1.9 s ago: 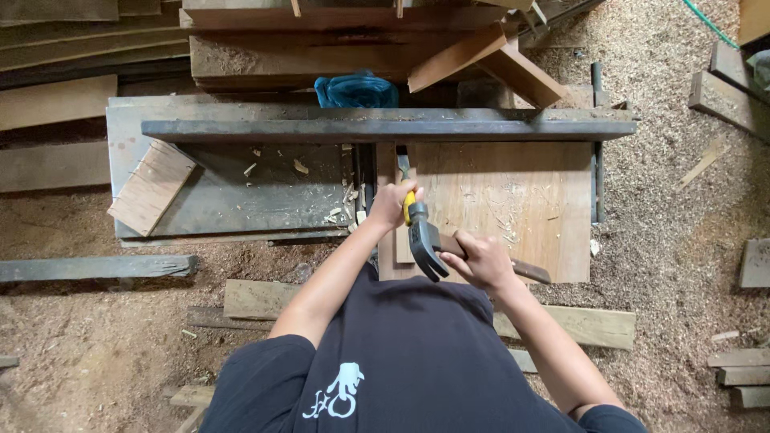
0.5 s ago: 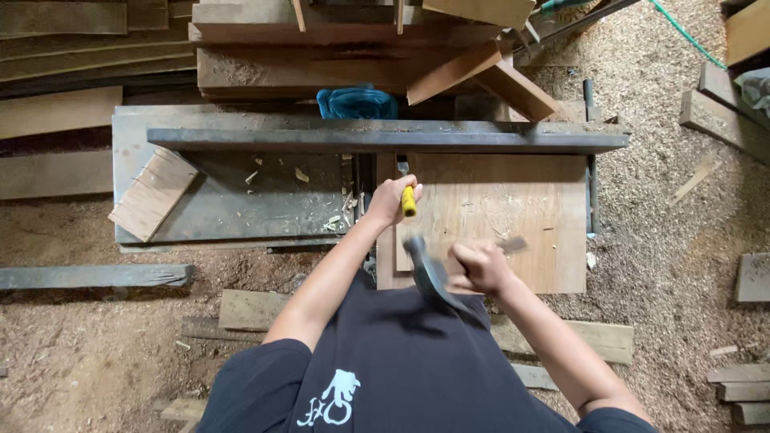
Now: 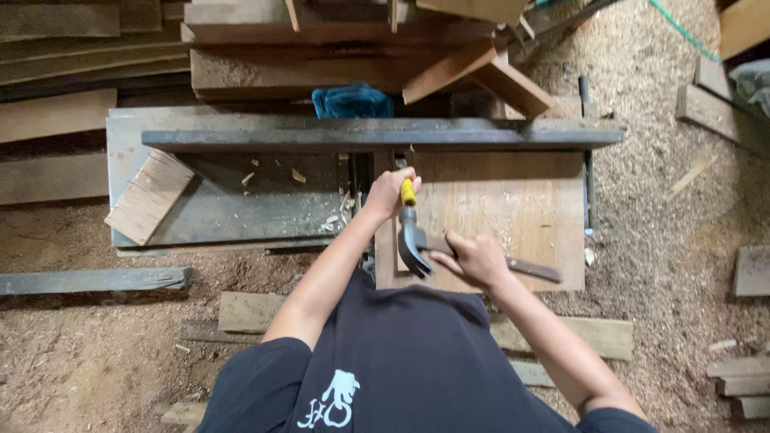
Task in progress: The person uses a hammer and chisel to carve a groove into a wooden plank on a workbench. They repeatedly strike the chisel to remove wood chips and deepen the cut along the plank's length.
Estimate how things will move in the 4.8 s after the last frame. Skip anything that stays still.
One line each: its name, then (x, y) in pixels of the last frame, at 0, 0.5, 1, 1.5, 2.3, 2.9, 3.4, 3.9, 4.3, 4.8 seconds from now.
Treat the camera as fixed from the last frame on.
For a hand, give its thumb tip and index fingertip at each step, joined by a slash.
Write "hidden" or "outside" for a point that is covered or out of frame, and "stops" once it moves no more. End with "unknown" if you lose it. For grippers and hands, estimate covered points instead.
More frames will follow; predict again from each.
claw hammer with wooden handle: (428, 243) (433, 263) (439, 261) (427, 244) (442, 253) (446, 257) (444, 248) (443, 265) (437, 264) (439, 253)
left hand: (421, 180)/(411, 185) (419, 192)/(410, 196) (421, 189)/(412, 191) (422, 186)/(412, 190) (430, 198)/(419, 201) (432, 183)/(421, 190) (430, 182)/(421, 188) (428, 181)/(418, 188) (430, 200)/(422, 201) (427, 197)/(417, 204)
right hand: (433, 256)/(457, 250) (436, 275)/(459, 259) (445, 274)/(463, 260) (432, 256)/(455, 253) (444, 265)/(463, 259) (448, 267)/(458, 256) (450, 261)/(461, 254) (443, 271)/(458, 269) (439, 272)/(455, 265) (444, 263)/(454, 258)

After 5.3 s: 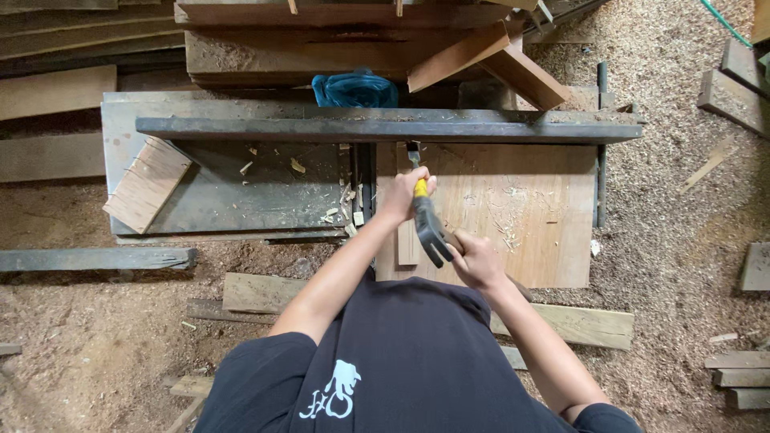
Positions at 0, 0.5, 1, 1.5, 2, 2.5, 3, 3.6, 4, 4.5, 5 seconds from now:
claw hammer with wooden handle: (439, 233) (445, 262) (444, 261) (439, 235) (438, 252) (442, 247) (440, 266) (447, 264) (444, 264) (442, 264) (428, 241)
right hand: (445, 244)/(456, 248) (446, 271)/(453, 257) (447, 273)/(454, 259) (444, 245)/(454, 250) (445, 265)/(456, 259) (449, 260)/(456, 251) (443, 274)/(456, 267) (446, 268)/(464, 265) (447, 275)/(457, 265) (446, 276)/(453, 264) (435, 257)/(449, 256)

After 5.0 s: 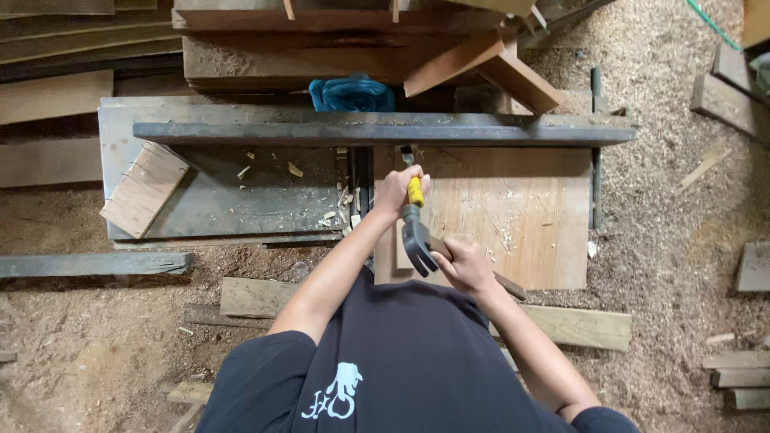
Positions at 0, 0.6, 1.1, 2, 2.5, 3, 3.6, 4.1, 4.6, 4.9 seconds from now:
claw hammer with wooden handle: (427, 242) (430, 254) (435, 254) (435, 253) (429, 242) (434, 257) (435, 251) (442, 254) (436, 247) (433, 238)

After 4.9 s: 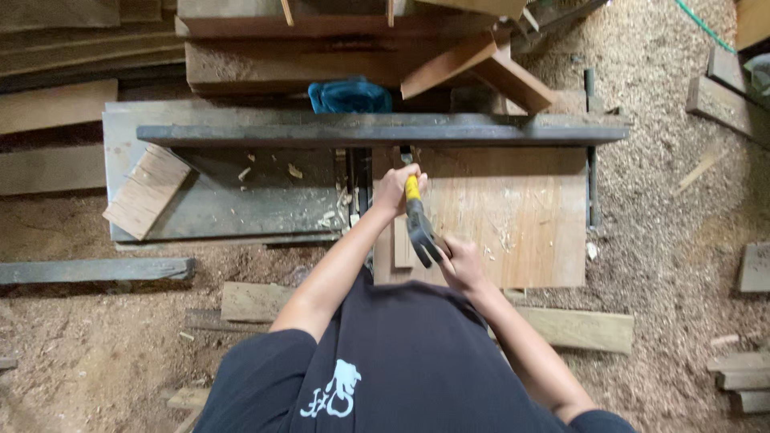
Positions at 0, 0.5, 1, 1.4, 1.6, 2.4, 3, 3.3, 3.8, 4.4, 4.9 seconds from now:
claw hammer with wooden handle: (430, 237) (436, 262) (443, 255) (454, 249) (457, 246) (444, 244) (461, 255) (462, 255) (454, 243) (455, 249) (452, 254)
yellow-handled chisel: (410, 182) (410, 189) (417, 198) (420, 195) (422, 195) stops
left hand: (427, 177)/(418, 182) (428, 187)/(417, 192) (433, 199)/(423, 198) (432, 195)/(426, 189) (434, 195)/(427, 193) (434, 187)/(428, 185) stops
right hand: (436, 250)/(445, 254) (439, 269)/(458, 273) (448, 266)/(462, 270) (459, 260)/(473, 265) (461, 255)/(475, 260) (444, 251)/(460, 260) (458, 263)/(459, 262) (461, 264)/(463, 263) (457, 256)/(457, 257) (456, 259)/(456, 257) (450, 263)/(460, 264)

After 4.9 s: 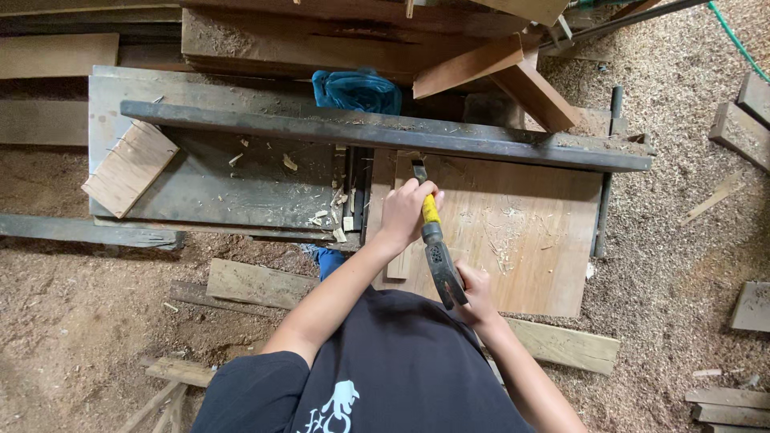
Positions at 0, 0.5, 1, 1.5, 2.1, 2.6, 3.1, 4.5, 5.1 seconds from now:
claw hammer with wooden handle: (446, 269) (447, 272) (450, 285) (444, 277) (452, 279) (449, 281) (441, 257) (454, 283) (451, 293)

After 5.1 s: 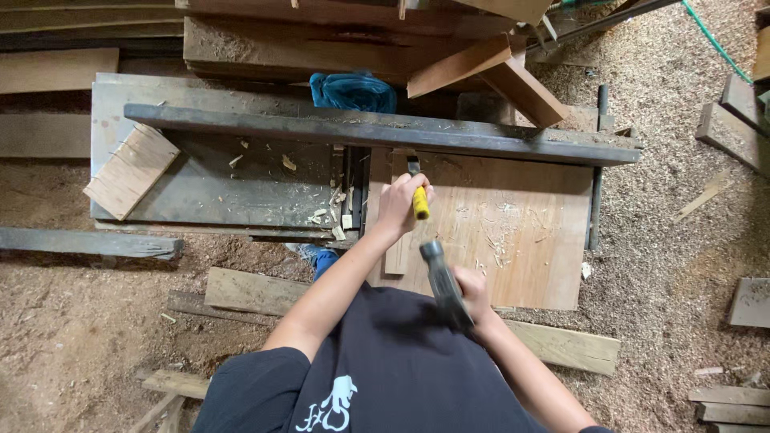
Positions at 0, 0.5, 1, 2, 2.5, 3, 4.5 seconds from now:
claw hammer with wooden handle: (448, 286) (451, 275) (445, 272) (444, 274) (436, 266) (436, 265) (434, 253)
yellow-handled chisel: (419, 192) (414, 199) (411, 201) (412, 192) (402, 206) (405, 194) (403, 194)
left hand: (433, 189)/(425, 189) (428, 196)/(421, 196) (425, 199)/(418, 199) (426, 188)/(419, 189) (415, 206)/(411, 203) (419, 191)/(413, 191) (416, 191)/(410, 192)
right hand: (434, 284)/(442, 279) (446, 278)/(453, 280) (441, 278)/(450, 281) (434, 274)/(443, 274) (433, 277)/(445, 281) (435, 276)/(452, 281) (436, 265)/(441, 269)

